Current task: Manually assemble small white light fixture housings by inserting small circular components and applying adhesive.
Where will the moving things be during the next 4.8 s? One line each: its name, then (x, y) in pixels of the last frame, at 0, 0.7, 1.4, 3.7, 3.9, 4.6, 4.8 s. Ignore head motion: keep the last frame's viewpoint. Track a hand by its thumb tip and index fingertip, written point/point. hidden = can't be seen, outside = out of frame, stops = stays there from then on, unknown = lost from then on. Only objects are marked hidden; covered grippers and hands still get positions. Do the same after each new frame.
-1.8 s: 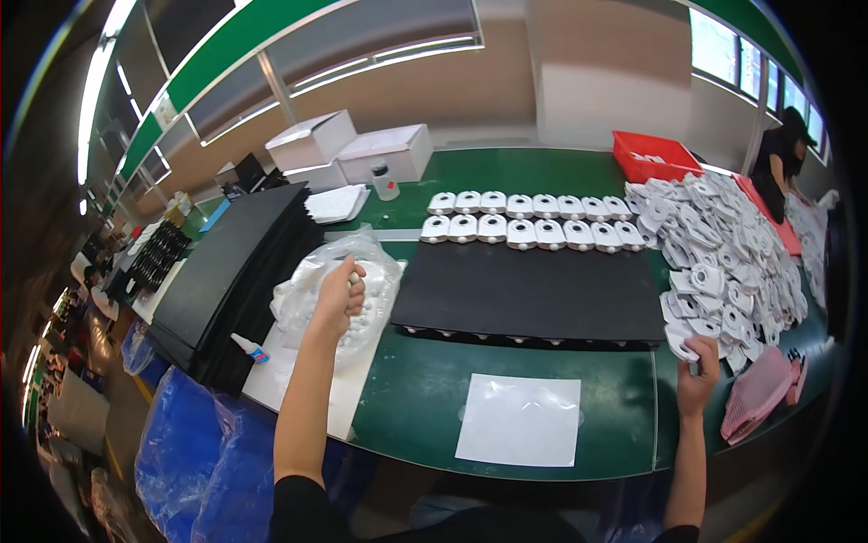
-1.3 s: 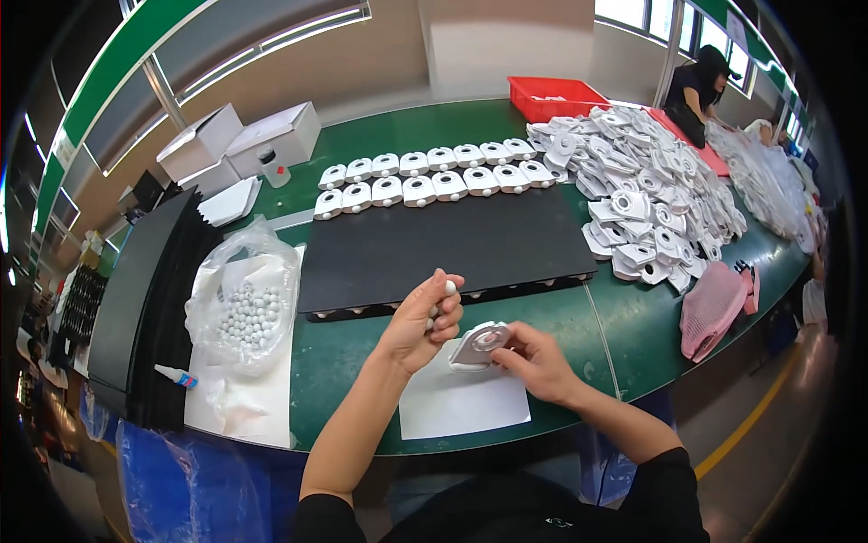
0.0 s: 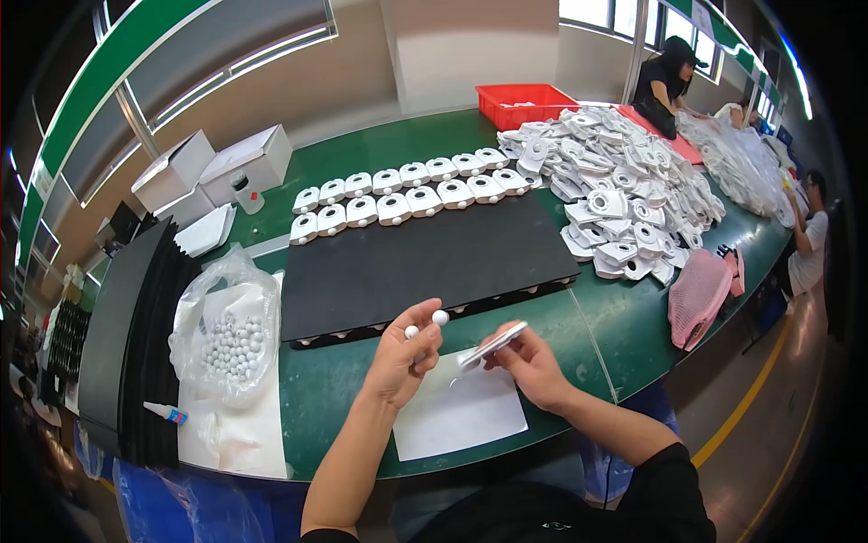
white plastic fixture housing: (492, 345) (510, 323) (507, 334) (301, 265) stops
handful of small white balls: (422, 333) (439, 346) (445, 354) (374, 348) (380, 345) (395, 340) (393, 336)
left hand: (435, 325)/(437, 306) (466, 345)/(463, 327) (475, 354)/(463, 360) (347, 308)/(370, 332) (367, 319)/(379, 320) (381, 304)/(404, 313) (378, 303)/(401, 307)
right hand: (498, 349)/(492, 340) (515, 329)/(506, 317) (509, 336)/(505, 331) unknown

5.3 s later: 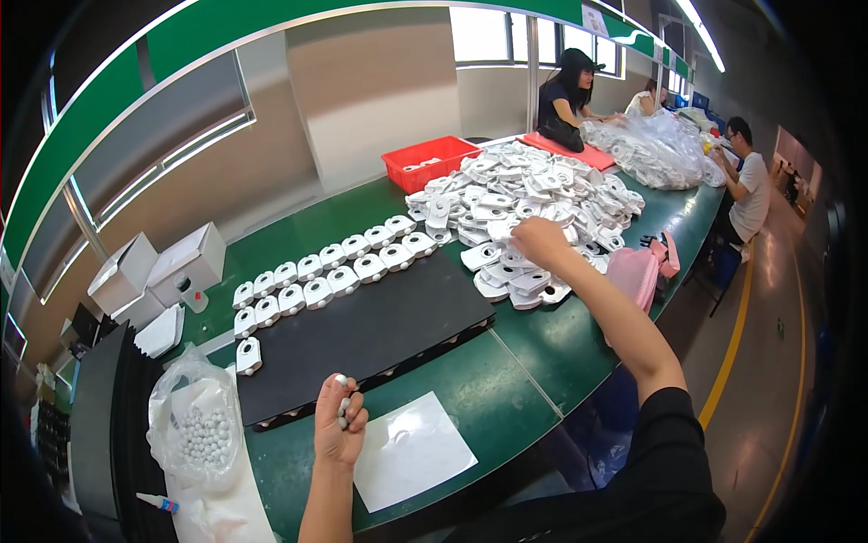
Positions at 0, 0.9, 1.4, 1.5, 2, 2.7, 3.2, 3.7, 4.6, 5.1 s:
white plastic fixture housing: (506, 231) (476, 393) (396, 424) (396, 428) (397, 438) (431, 376) (432, 378) (397, 377) (301, 353) (271, 348)
handful of small white balls: (342, 405) (356, 405) (351, 402) (351, 403) (353, 402) (384, 398) (387, 408) (368, 411) (330, 416) (332, 419)
left hand: (335, 383)/(340, 377) (354, 385)/(357, 376) (349, 379)/(355, 370) (349, 380)/(354, 369) (352, 381)/(354, 366) (391, 393)/(391, 381) (400, 397)/(408, 398) (382, 410)/(372, 406) (329, 392)/(324, 379) (338, 398)/(330, 386)
right hand: (515, 243)/(523, 242) (508, 381)/(489, 371) (422, 426)/(417, 419) (423, 428)/(419, 421) (424, 434)/(414, 425) (441, 383)/(431, 371) (441, 382)/(432, 375) (405, 391)/(390, 380) (307, 348)/(309, 338) (282, 335)/(281, 323)

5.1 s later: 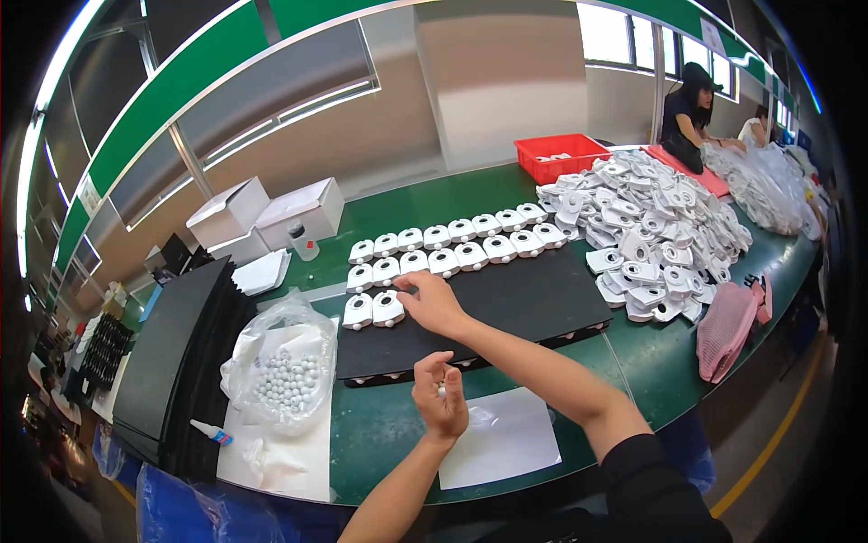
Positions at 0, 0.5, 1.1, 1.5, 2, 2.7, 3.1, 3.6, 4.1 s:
white plastic fixture housing: hidden hidden hidden hidden (677, 281) (594, 319) (504, 409) (502, 413) (538, 386)
handful of small white balls: (441, 390) (443, 387) (413, 370) (397, 361) (470, 400) (458, 392) (457, 391) (462, 382) (471, 379)
left hand: (455, 370)/(445, 356) (452, 359)/(450, 353) (395, 324)/(393, 332) (403, 330)/(405, 328) (481, 391)/(487, 361) (457, 356)/(479, 356) (459, 348)/(467, 350) (459, 346)/(477, 342) (479, 355)/(483, 353)
right hand: (402, 297)/(403, 285) outside outside (611, 535)/outside (676, 279)/(691, 275) (617, 320)/(614, 319) (521, 415)/(518, 409) (520, 417)/(519, 409) (538, 390)/(534, 385)

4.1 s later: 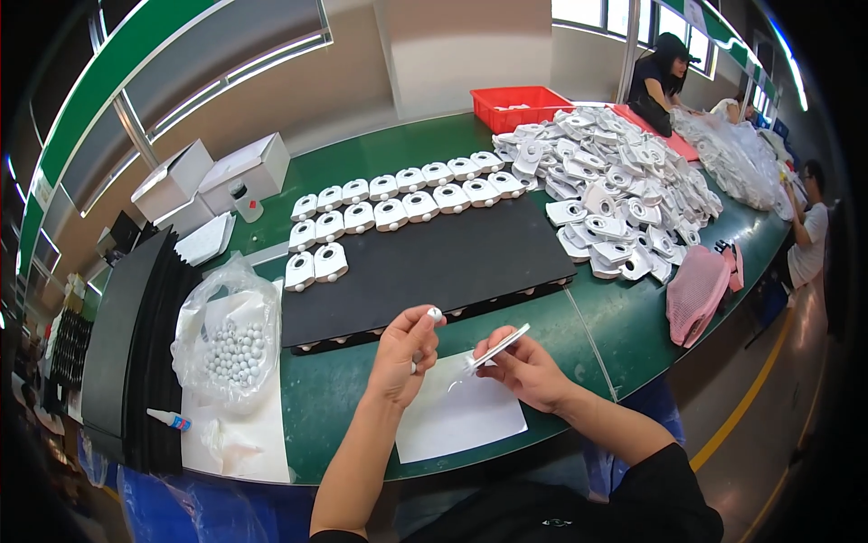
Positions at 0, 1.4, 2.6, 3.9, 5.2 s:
white plastic fixture housing: (496, 349) (497, 319) (364, 252) stops
white plastic fixture housing: hidden hidden hidden (571, 333) (460, 376)
handful of small white balls: (422, 342) (431, 353) hidden (422, 339) (422, 310)
left hand: (429, 316)/(434, 313) (473, 349)/(462, 339) (384, 350)/(371, 352) (422, 324)/(431, 333) (415, 314)/(423, 305)
right hand: (497, 353)/(492, 346) (501, 325)/(496, 315) (396, 259)/(395, 245) (581, 359)/(584, 348) (479, 380)/(474, 371)

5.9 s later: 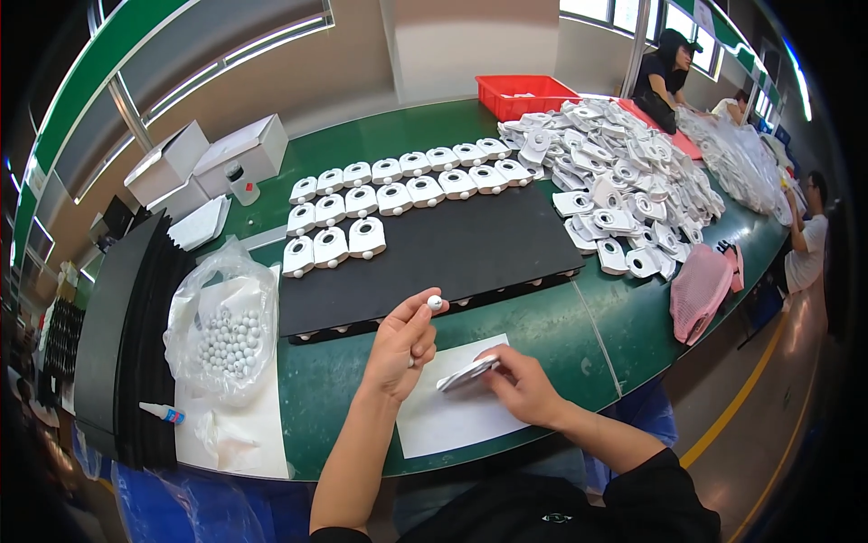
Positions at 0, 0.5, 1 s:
white plastic fixture housing: (468, 372) (515, 318) (505, 323)
handful of small white balls: (434, 303) (474, 331) (476, 346)
left hand: (427, 306)/(437, 293) (477, 342)/(473, 323) (488, 356)/(479, 339)
right hand: (486, 379)/(482, 368) (520, 328)/(508, 316) (516, 333)/(503, 323)

